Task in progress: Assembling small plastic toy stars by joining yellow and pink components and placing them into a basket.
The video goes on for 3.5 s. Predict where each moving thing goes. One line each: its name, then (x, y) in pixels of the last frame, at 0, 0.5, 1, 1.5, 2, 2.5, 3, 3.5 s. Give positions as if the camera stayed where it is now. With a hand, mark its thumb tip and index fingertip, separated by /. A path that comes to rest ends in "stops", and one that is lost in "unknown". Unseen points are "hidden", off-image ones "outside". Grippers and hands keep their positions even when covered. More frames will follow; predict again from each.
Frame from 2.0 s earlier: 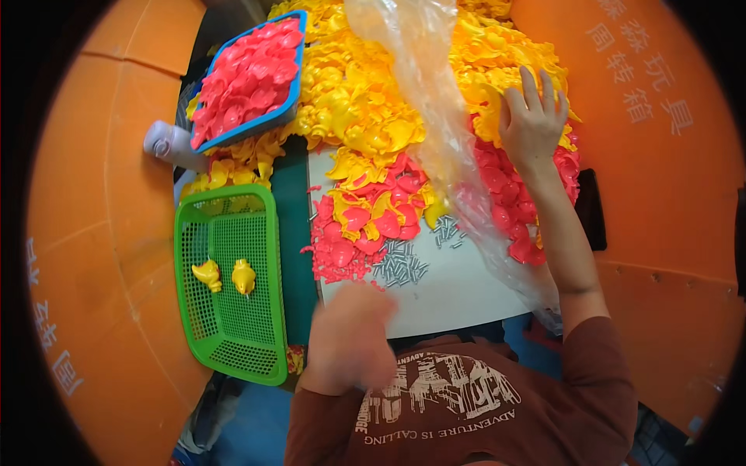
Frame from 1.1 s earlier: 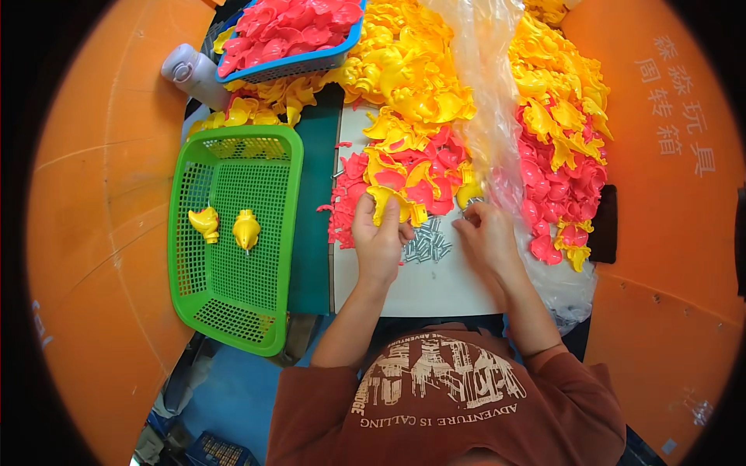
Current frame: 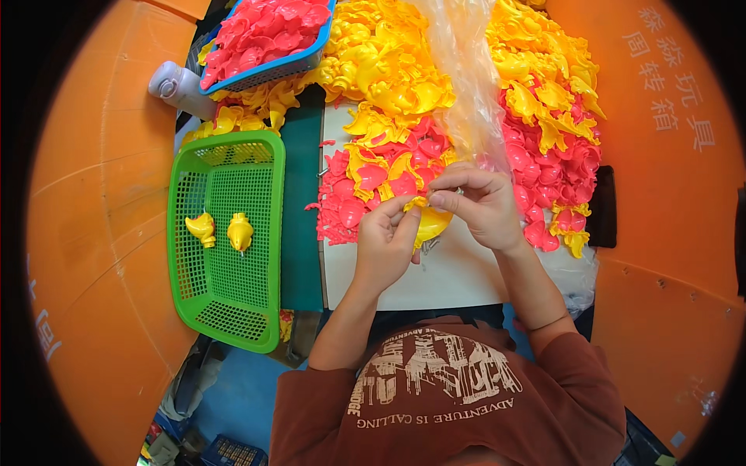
yellow plastic toy shell: (429, 221) (425, 224) (400, 230) (373, 217) (400, 201) (416, 193) (415, 194) (407, 200)
small metal pin: (424, 197) (415, 199) (386, 207) (352, 198) (377, 187) (392, 187) (392, 190) (383, 195)
pink plastic toy piece: (372, 176) (372, 176) (372, 176) (377, 216) (421, 202) (409, 208) (407, 212) (396, 219)
left hand: (418, 209)/(425, 201) (412, 213)/(418, 202) (385, 219)/(388, 208) (357, 199)/(370, 193) (377, 191)/(397, 176) (375, 192)/(415, 173) (372, 196)/(411, 175) (372, 201)/(404, 182)
right hand: (435, 203)/(431, 190) (424, 201)/(422, 191) (394, 197)/(389, 186) (407, 221)/(395, 214) (429, 222)/(426, 210) (425, 218)/(418, 206) (420, 227)/(419, 218) (410, 231)/(409, 219)

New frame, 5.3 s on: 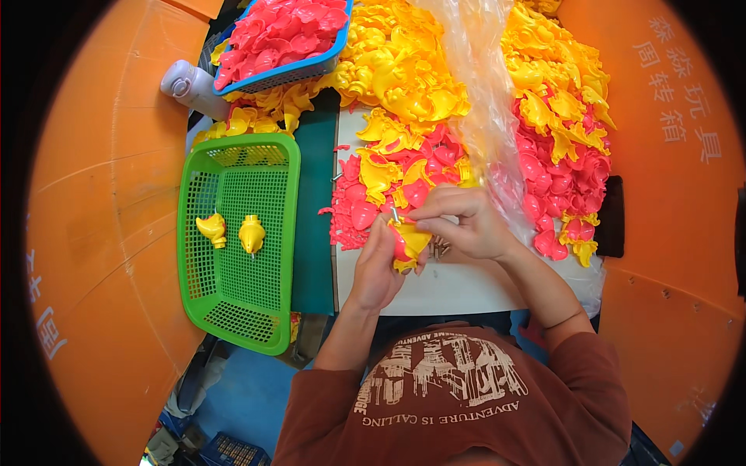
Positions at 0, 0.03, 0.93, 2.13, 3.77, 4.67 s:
yellow plastic toy shell: (410, 242) (407, 241) (410, 215) (449, 237) (425, 191) (227, 187)
small metal pin: (395, 214) (392, 213) (386, 183) (431, 198) (400, 185) hidden
pink plastic toy piece: (399, 246) (395, 243) (397, 213) (440, 232) (414, 207) (229, 185)
yellow plastic toy cover shell: hidden hidden (428, 205) (462, 219) (433, 182) (229, 184)
left hand: (379, 224)/(409, 213) (376, 222)/(408, 213) (369, 191)/(418, 174) (411, 204)/(442, 188) (433, 203)/(417, 179) (309, 189)/(328, 167)
right hand: (423, 231)/(412, 217) (422, 231)/(411, 217) (457, 205)/(464, 165) (466, 266)/(464, 233) (442, 186)/(431, 187) (501, 153)/(507, 139)

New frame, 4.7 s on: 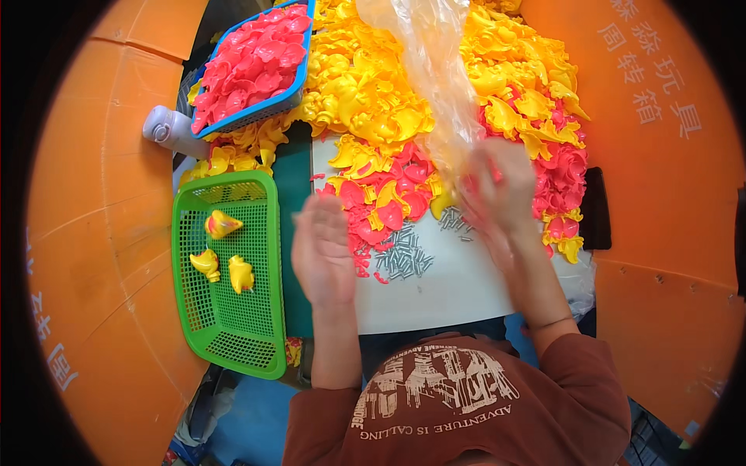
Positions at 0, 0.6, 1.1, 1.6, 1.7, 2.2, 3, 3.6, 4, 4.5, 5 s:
yellow plastic toy shell: hidden (472, 137) (372, 233) (397, 239) (399, 243) (402, 250) (332, 248) (381, 218) (384, 220) (378, 223) (400, 219)
small metal pin: hidden hidden hidden (419, 235) (417, 238) (418, 241) (309, 240) (367, 217) (365, 228) (361, 217) (377, 214)
pink plastic toy piece: hidden hidden hidden hidden hidden hidden hidden (412, 219) (419, 223) (415, 218) (393, 237)
left hand: (288, 222)/(304, 198) (405, 218)/(392, 188) (370, 227)/(364, 220) (401, 237)/(403, 229) (405, 240)/(408, 231) (412, 245)/(411, 235) (328, 244)/(330, 230) (390, 212)/(383, 202) (393, 216)/(387, 204) (384, 217)/(380, 203) (357, 214)/(398, 193)
right hand: (471, 164)/(475, 149) (488, 139)/(485, 133) (430, 249)/(421, 241) (428, 238)/(418, 223) (427, 242)/(417, 229) (423, 247)/(418, 237) (374, 243)/(375, 231) (413, 229)/(412, 227) (422, 227)/(417, 209) (434, 245)/(425, 226) (414, 248)/(408, 235)

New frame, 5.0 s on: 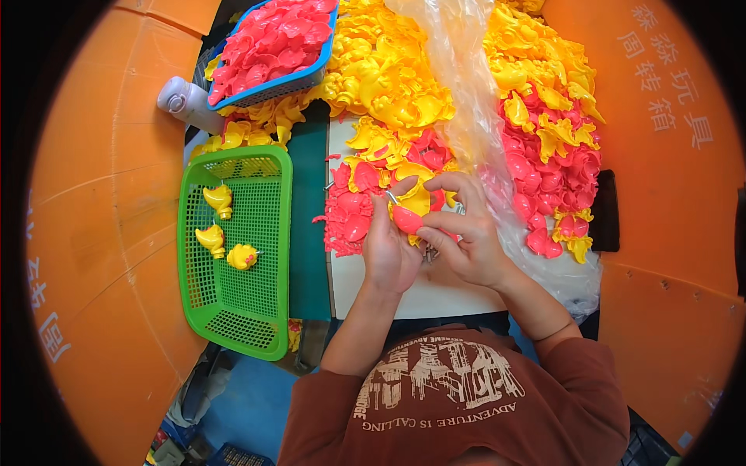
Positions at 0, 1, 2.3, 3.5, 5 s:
yellow plastic toy shell: (414, 204) (421, 210) (363, 225) (419, 218) (408, 225)
small metal pin: (392, 197) (401, 203) (343, 211) (400, 197) (394, 185)
pink plastic toy piece: (407, 220) (411, 227) (351, 237) hidden (395, 215)
left hand: (371, 195)/(413, 178) (382, 200)/(423, 182) (333, 215)/(357, 209) (389, 206)/(414, 195) (369, 193)/(407, 182)
right hand: (427, 233)/(422, 219) (427, 243)/(429, 232) (394, 197)/(396, 192) (439, 212)/(427, 191) (424, 211)/(405, 196)

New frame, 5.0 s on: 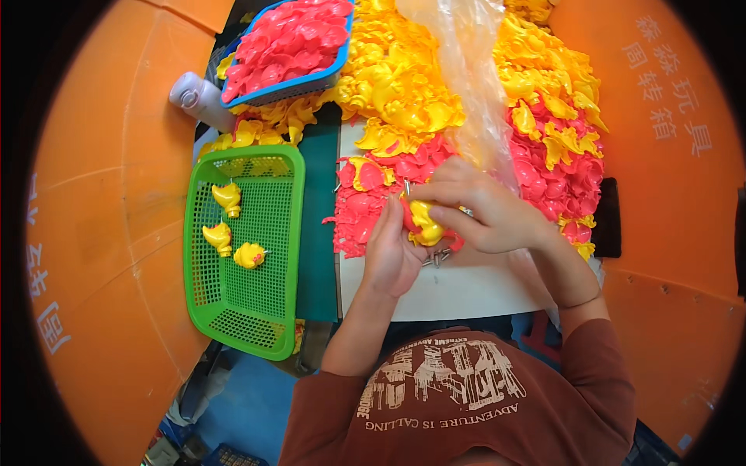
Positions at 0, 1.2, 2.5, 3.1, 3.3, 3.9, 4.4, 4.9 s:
yellow plastic toy shell: (420, 227) (431, 231) (423, 205) (402, 232) (278, 218) (262, 229) stops
small metal pin: (407, 188) (421, 197) (396, 189) (382, 213) (250, 226) hidden hidden hidden
pink plastic toy piece: (408, 217) (431, 239) (421, 215) (400, 242) (285, 227) (263, 221) stops
yellow plastic toy cover shell: (428, 221) (433, 223) (422, 192) (405, 224) (275, 210) (258, 230) stops
yellow plastic toy shell: hidden hidden hidden hidden hidden (463, 126) (433, 155) (372, 218)
left hand: (383, 195)/(420, 185) (410, 224)/(423, 194) (402, 206)/(408, 190) (384, 230)/(375, 211) (272, 225)/(264, 214) (419, 181)/(413, 154) (390, 182)/(397, 153) (369, 211)/(367, 204)
right hand: (437, 213)/(419, 198) (444, 268)/(435, 214) (436, 205)/(412, 205) (411, 182)/(414, 191) (489, 115)/(496, 105) (461, 143)/(471, 143) (434, 174)/(446, 167) (426, 232)/(422, 227)

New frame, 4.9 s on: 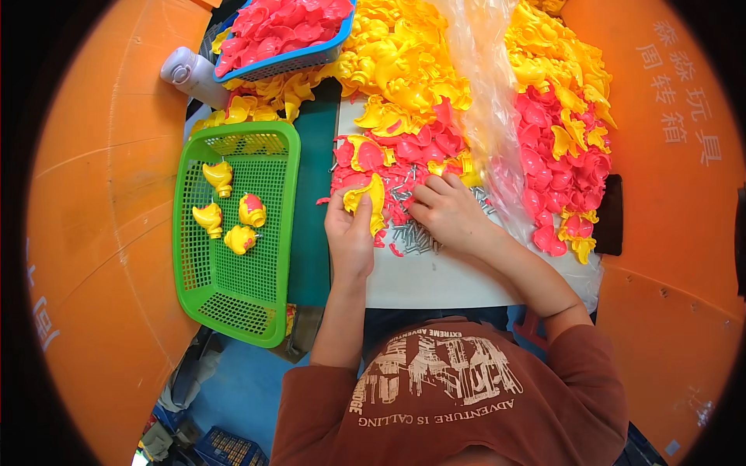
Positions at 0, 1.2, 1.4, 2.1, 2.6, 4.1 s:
yellow plastic toy shell: (367, 200) (401, 211) (399, 213) (380, 207) (386, 196) (403, 194)
small metal pin: hidden (414, 189) (412, 186) (361, 186) (362, 182) (379, 181)
pink plastic toy piece: hidden hidden hidden hidden (416, 199) (432, 197)
left hand: (365, 193)/(362, 186) (405, 209)/(400, 191) (404, 209)/(395, 190) (367, 192)/(375, 189) (388, 181)/(396, 174) (382, 183)/(398, 171)
right hand: (424, 217)/(419, 212) (419, 202)/(422, 196) (413, 198)/(417, 196) (433, 208)/(432, 185) (438, 214)/(433, 206) (437, 208)/(431, 189)

